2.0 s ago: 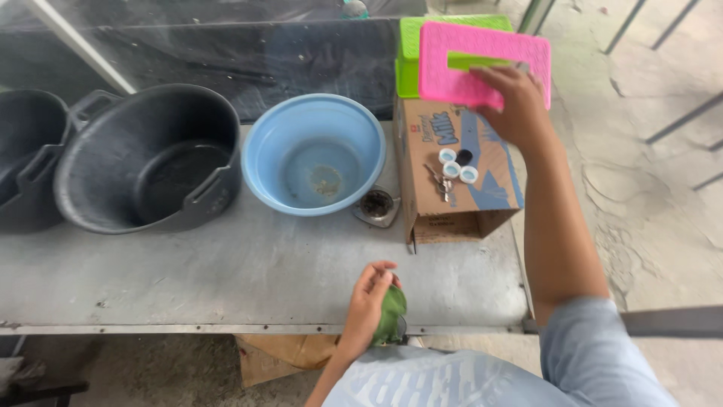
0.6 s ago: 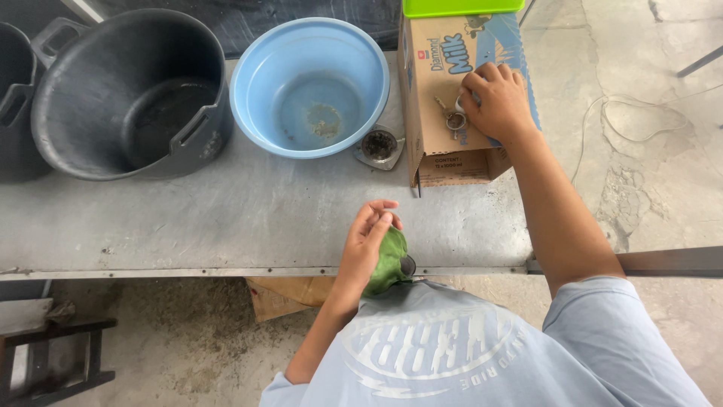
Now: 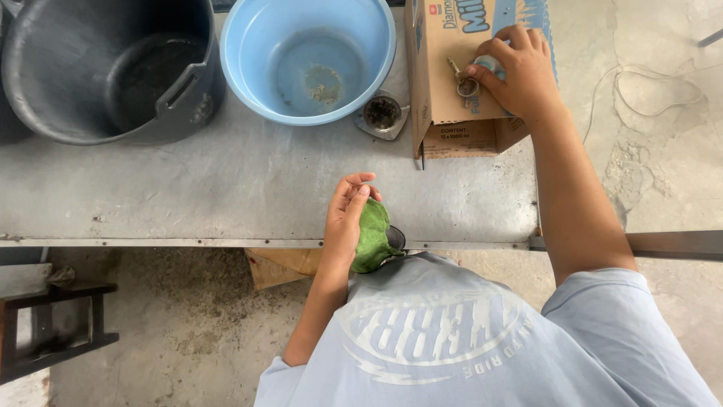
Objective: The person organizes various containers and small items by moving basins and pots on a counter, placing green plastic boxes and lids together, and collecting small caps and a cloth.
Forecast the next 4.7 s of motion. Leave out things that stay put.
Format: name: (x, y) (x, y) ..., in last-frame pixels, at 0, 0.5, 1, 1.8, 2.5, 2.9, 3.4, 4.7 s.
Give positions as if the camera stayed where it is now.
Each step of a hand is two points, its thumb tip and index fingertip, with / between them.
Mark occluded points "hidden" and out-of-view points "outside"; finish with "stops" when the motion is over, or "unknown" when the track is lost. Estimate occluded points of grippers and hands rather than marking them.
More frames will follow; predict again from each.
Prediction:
pink slotted plastic lid: hidden hidden outside outside (390, 235) (364, 227) (324, 213) (324, 213)
lime green plastic box: outside outside outside outside (331, 194) (350, 191) (347, 186) (366, 179)
bunch of small bottle caps: (488, 68) (551, 30) outside hidden hidden (427, 186) (350, 212) (359, 194)
cardboard milk box: (474, 74) (474, 74) (474, 74) (474, 74) (474, 74) (474, 74) (474, 74) (484, 101)
green and grey cloth: (374, 235) (365, 218) (389, 92) (401, 68) (234, 299) (290, 282) hidden (365, 248)
left hand: (366, 189)/(373, 180) (354, 138)/(363, 129) outside outside (307, 265)/(313, 249) (360, 259)/(357, 250) (370, 262)/(363, 237) (373, 216)/(376, 205)
right hand: (472, 71)/(482, 59) outside/(552, 3) outside outside (367, 218)/(354, 209) (411, 191)/(413, 179) (361, 206)/(358, 182) (561, 109)/(558, 116)

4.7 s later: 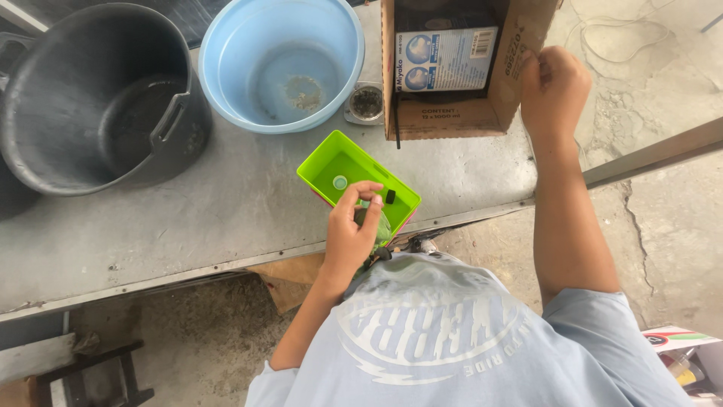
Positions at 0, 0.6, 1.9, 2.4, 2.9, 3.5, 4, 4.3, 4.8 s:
cardboard milk box: (461, 68) (484, 66) (539, 93) (624, 172) outside outside outside outside outside
green and grey cloth: (378, 230) (390, 209) (319, 265) (333, 295) (446, 389) outside outside outside outside
left hand: (379, 197)/(380, 187) (409, 138)/(389, 120) (384, 219)/(374, 205) (401, 262)/(390, 240) (467, 385)/(464, 362) outside outside outside outside
right hand: (535, 58)/(535, 66) (554, 73)/(555, 79) (695, 157)/(688, 159) outside outside outside outside outside outside

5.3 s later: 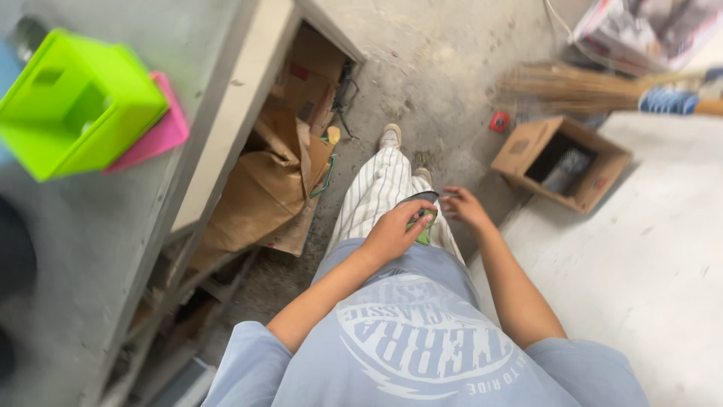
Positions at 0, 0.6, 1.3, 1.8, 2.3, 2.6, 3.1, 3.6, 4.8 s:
pink slotted plastic lid: (158, 130) (158, 130) (191, 155) hidden hidden hidden hidden hidden hidden
lime green plastic box: (79, 104) (79, 104) (95, 132) (103, 130) (41, 154) stops
keys on a ring: outside outside outside outside outside outside outside outside (157, 63)
green and grey cloth: (421, 218) (237, 230) (207, 185) (191, 178) (107, 213) (34, 123) (108, 40) (120, 25) outside
square metal ashtray: (27, 36) (27, 36) (27, 36) (27, 36) (27, 36) (27, 36) (67, 33) outside (65, 63)
left hand: (430, 220)/(434, 208) (200, 207)/(203, 198) (176, 168)/(170, 160) (143, 179)/(162, 165) (81, 221)/(94, 217) outside (96, 34)/(93, 36) outside outside
right hand: (447, 197)/(444, 189) (239, 134)/(223, 112) (70, 124)/(51, 110) (95, 81)/(118, 89) (71, 99)/(77, 92) (93, 125)/(84, 120) (136, 78)/(88, 69) (101, 50)/(78, 49) outside

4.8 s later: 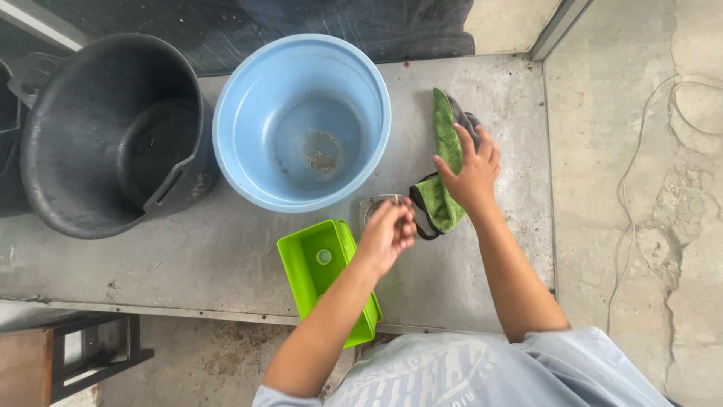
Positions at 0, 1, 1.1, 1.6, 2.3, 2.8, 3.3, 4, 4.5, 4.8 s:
keys on a ring: (400, 222) (374, 295) (377, 300) (374, 319) (417, 325) (410, 290) (381, 303) (395, 326) (388, 354) (371, 359)
green and grey cloth: (447, 164) (492, 112) (494, 122) (509, 219) outside (474, 300) (467, 135) (511, 292) outside (501, 329)
left hand: (403, 206)/(406, 204) (382, 306)/(390, 298) (384, 301)/(392, 291) (378, 341)/(390, 334) (399, 319)/(436, 326) (385, 279)/(425, 282) (363, 289)/(394, 278) (392, 322)/(419, 315) (384, 369)/(409, 360) (358, 375)/(384, 368)
right hand: (436, 158)/(447, 136) (491, 72)/(492, 58) (495, 94)/(498, 67) (512, 203)/(519, 173) outside (448, 278)/(442, 258) (430, 115)/(423, 93) (509, 276)/(521, 237) (540, 396)/(541, 366) (518, 316)/(516, 302)

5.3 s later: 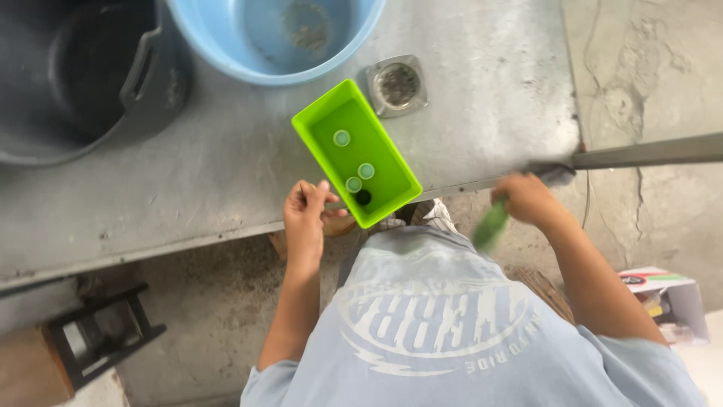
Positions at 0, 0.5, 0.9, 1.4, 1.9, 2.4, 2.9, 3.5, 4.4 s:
pink slotted plastic lid: hidden hidden (437, 180) (482, 26) outside outside outside outside hidden
lime green plastic box: (356, 153) (364, 151) (478, 145) outside outside outside outside outside hidden
green and grey cloth: (508, 207) (442, 219) (525, 232) (545, 123) (516, 68) (495, 43) (527, 107) (561, 278) (527, 216)
square metal ashtray: (396, 85) (396, 85) (396, 85) (396, 85) (396, 85) (396, 85) (413, 85) (556, 133) (563, 138)
left hand: (321, 185)/(319, 197) (340, 182)/(336, 176) (441, 183)/(435, 162) (479, 29)/(477, 15) outside (442, 14)/(450, 10) (400, 106)/(389, 115) (527, 141)/(516, 145) (510, 145)/(497, 154)
right hand: (506, 202)/(492, 203) (414, 198)/(415, 161) (523, 198)/(514, 175) (564, 28)/(547, 31) (532, 27)/(530, 17) outside (514, 102)/(530, 79) (563, 261)/(577, 238) (520, 215)/(521, 190)

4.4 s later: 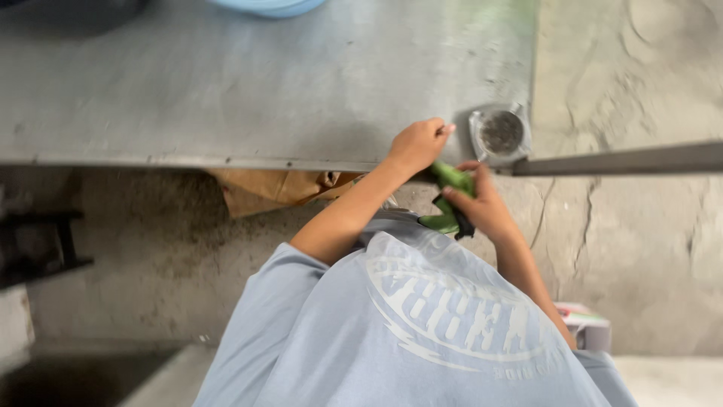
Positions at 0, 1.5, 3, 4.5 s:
green and grey cloth: (452, 201) (101, 153) outside outside
left hand: (451, 127)/(440, 136) (110, 369)/(114, 360) outside outside
right hand: (445, 198)/(452, 176) (105, 145)/(87, 118) outside outside

